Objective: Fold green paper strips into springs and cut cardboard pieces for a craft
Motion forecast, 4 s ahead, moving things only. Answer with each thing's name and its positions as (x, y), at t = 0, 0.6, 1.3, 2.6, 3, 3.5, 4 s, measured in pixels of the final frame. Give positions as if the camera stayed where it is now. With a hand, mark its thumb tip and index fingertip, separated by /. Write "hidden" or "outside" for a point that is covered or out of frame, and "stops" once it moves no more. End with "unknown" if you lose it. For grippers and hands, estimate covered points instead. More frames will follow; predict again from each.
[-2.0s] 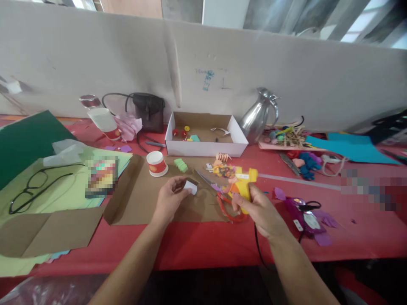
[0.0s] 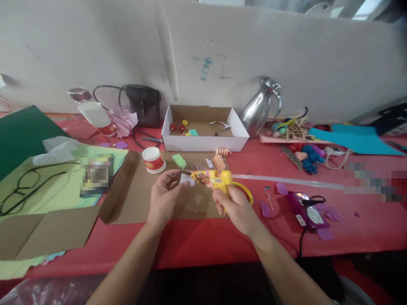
yellow hot glue gun: (219, 179) (247, 170) (249, 173) (258, 173) stops
small white paper piece with thin stick: (186, 180) (186, 178) (185, 179) (192, 184) (192, 183) (192, 183) (197, 189)
left hand: (188, 183)/(180, 173) (185, 182)/(175, 172) (184, 182)/(179, 170) (190, 186)/(188, 179) (189, 183)/(188, 175) (187, 186)/(186, 176) (191, 189)/(193, 181)
right hand: (215, 189)/(217, 200) (245, 172)/(240, 180) (237, 176)/(242, 165) (196, 190)/(192, 180) (196, 190)/(193, 175) (204, 190)/(197, 177) (205, 186)/(198, 185)

